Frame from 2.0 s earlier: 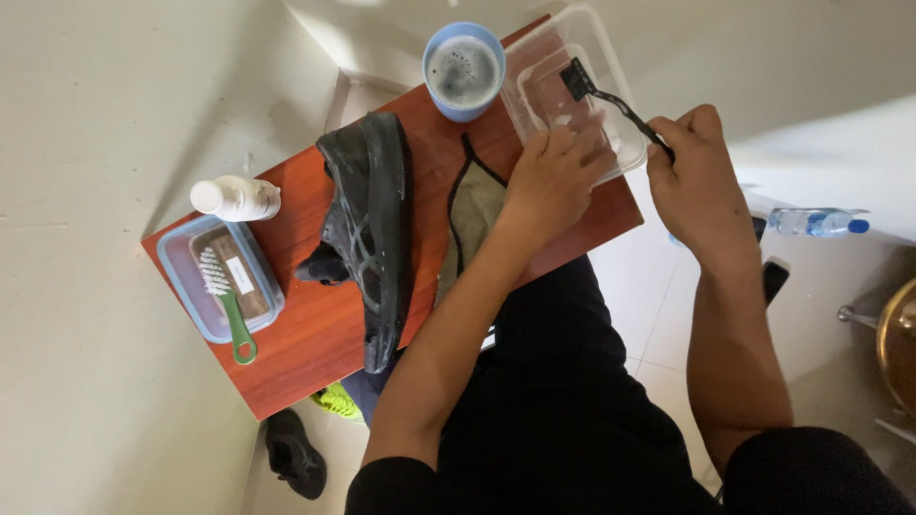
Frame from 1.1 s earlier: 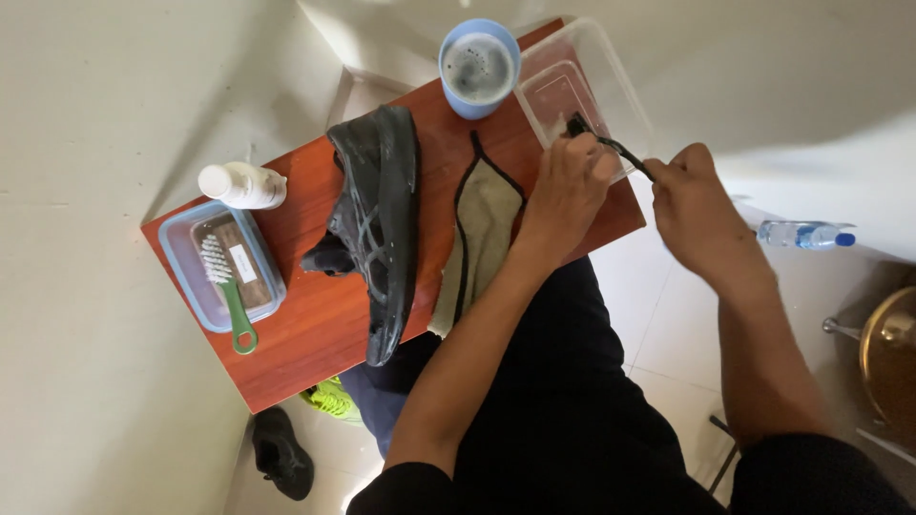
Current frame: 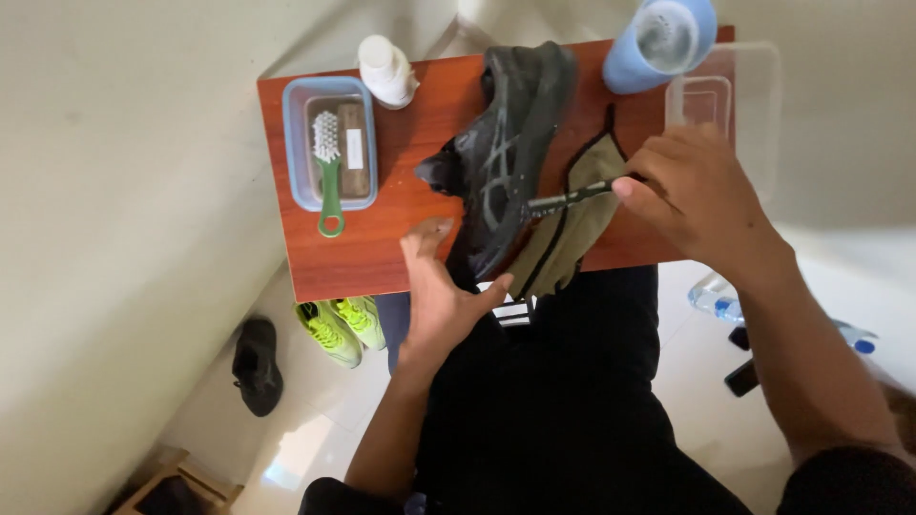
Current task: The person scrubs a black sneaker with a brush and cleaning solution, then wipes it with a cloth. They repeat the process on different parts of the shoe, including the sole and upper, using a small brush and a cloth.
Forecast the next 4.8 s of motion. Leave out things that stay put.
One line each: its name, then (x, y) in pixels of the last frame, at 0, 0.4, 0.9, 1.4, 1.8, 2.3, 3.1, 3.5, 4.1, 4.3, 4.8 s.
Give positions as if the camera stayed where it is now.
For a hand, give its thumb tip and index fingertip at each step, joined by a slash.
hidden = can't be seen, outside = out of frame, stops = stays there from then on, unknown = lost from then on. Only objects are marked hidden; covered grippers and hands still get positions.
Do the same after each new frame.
black long-handled brush: (613, 186) (549, 206) (571, 176) (573, 208) (578, 203) (599, 178) (562, 218) (588, 180) (568, 202) (592, 169) (578, 193)
black sneaker with gray stripes: (501, 154) (509, 158) (522, 159) (531, 161) (517, 164) stops
left hand: (507, 276)/(449, 224) (511, 276)/(475, 235) (513, 272)/(478, 236) (520, 273)/(510, 237) (511, 266)/(499, 236) (517, 263)/(500, 235) (517, 271)/(498, 233) (508, 281)/(479, 244) (513, 266)/(495, 233) stops
right hand: (615, 182)/(644, 201) (527, 187)/(570, 182) (533, 177)/(592, 162) (535, 196)/(588, 199) (534, 208)/(587, 206) (552, 181)/(590, 186) (517, 216)/(570, 226) (538, 183)/(597, 182) (524, 206)/(572, 204) (537, 185)/(583, 182) (533, 190)/(569, 206)

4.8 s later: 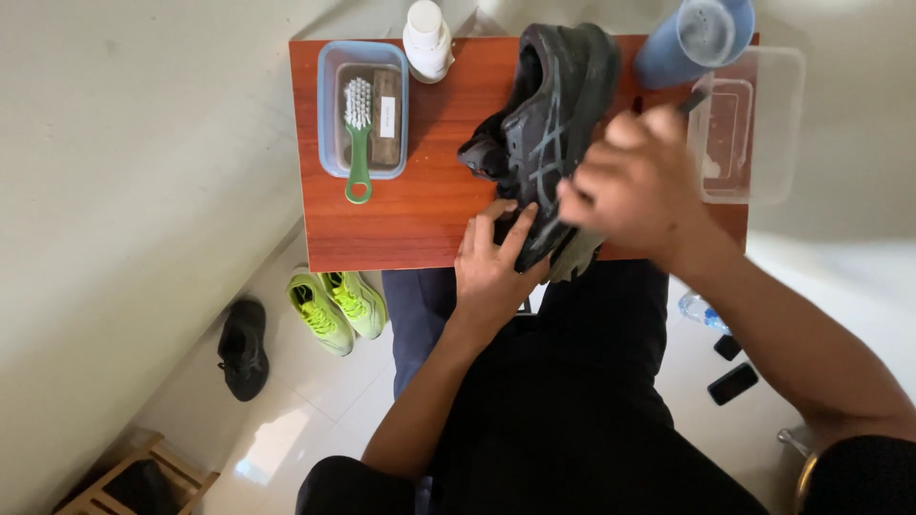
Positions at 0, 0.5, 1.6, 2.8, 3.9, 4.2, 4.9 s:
black long-handled brush: (618, 169) (624, 168) (631, 177) (637, 199) (654, 254) (649, 267) (650, 254)
left hand: (541, 242)/(533, 205) (535, 241)/(525, 201) (551, 255)/(544, 212) (543, 250)/(528, 206) (562, 261)/(556, 214) (564, 255)/(554, 214) (561, 252)/(550, 213)
right hand: (574, 163)/(607, 182) (586, 162)/(631, 184) (575, 188)/(612, 203) (584, 197)/(630, 223) (605, 219)/(619, 246) (597, 243)/(594, 242) (594, 231)/(600, 218)

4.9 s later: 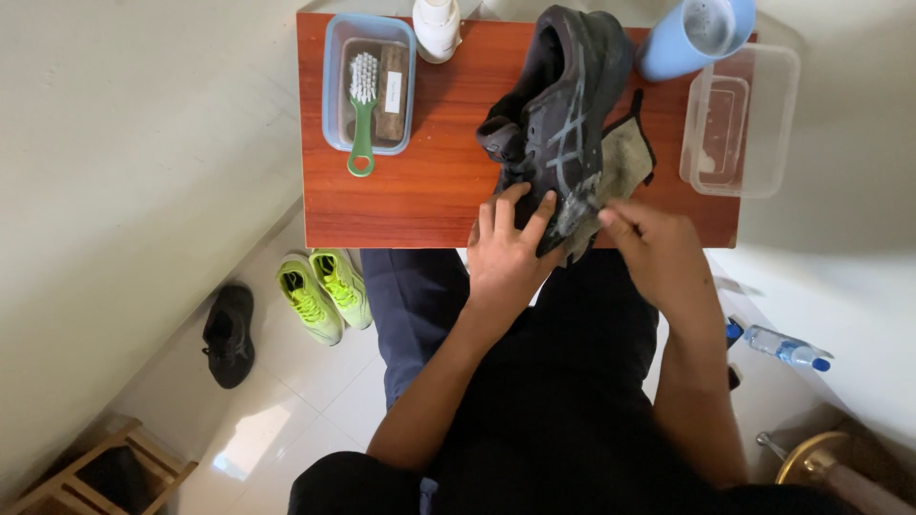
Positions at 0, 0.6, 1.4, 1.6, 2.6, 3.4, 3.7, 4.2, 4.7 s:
black long-handled brush: (647, 240) (635, 260) (642, 240) (658, 219) (628, 274) (623, 271) (655, 216) (662, 151) (649, 147)
right hand: (594, 216)/(599, 206) (583, 231)/(582, 232) (589, 218)/(596, 215) (609, 191)/(614, 198) (577, 246)/(578, 245) (574, 240)/(577, 253) (596, 197)/(629, 231) (596, 178)/(626, 188) (599, 161)/(629, 180)

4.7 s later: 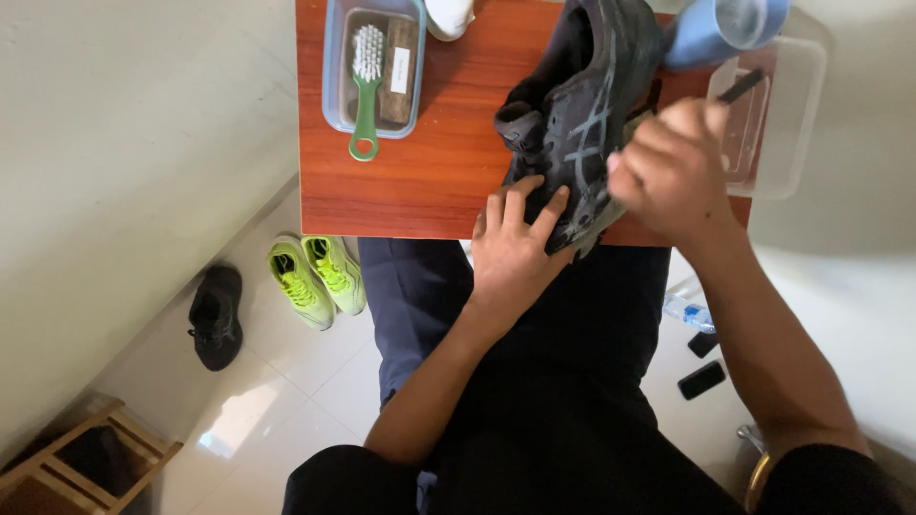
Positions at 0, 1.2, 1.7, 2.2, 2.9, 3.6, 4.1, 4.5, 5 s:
black long-handled brush: (673, 139) (662, 143) (660, 146) (685, 140) (663, 164) (696, 139) (688, 141) (686, 142) (680, 155)
left hand: (566, 242)/(563, 190) (565, 242)/(559, 188) (566, 233)/(559, 186) (561, 233)/(558, 187) (549, 226)/(540, 178) (565, 233)/(557, 186) stops
right hand: (619, 152)/(648, 174) (597, 162)/(628, 180) (598, 162)/(629, 184) (616, 150)/(645, 180) (598, 170)/(624, 197) (635, 136)/(661, 172) (615, 149)/(644, 180) (609, 151)/(638, 180) (613, 156)/(643, 184)

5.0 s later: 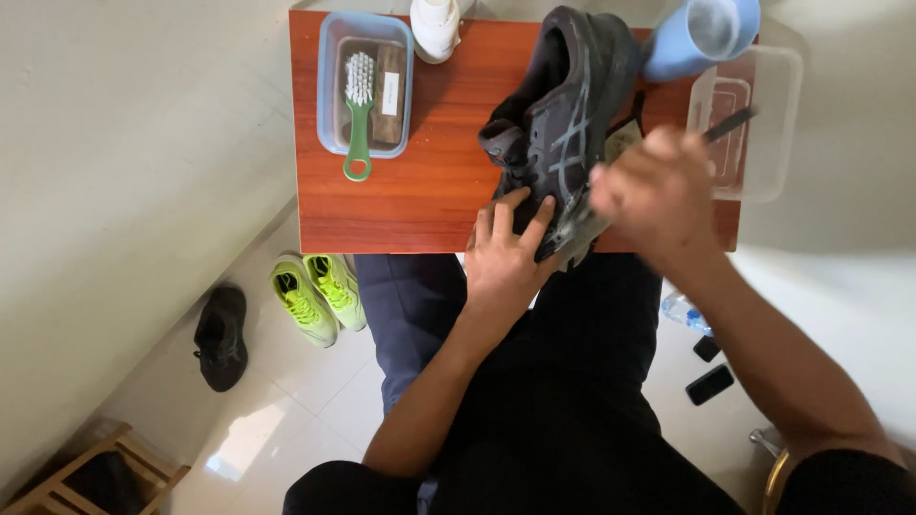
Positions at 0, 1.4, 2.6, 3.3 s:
black long-handled brush: (661, 162) (668, 162) (640, 172) (643, 175)
right hand: (598, 165)/(629, 191) (596, 164)/(626, 197) (574, 179)/(609, 203) (584, 176)/(614, 203)

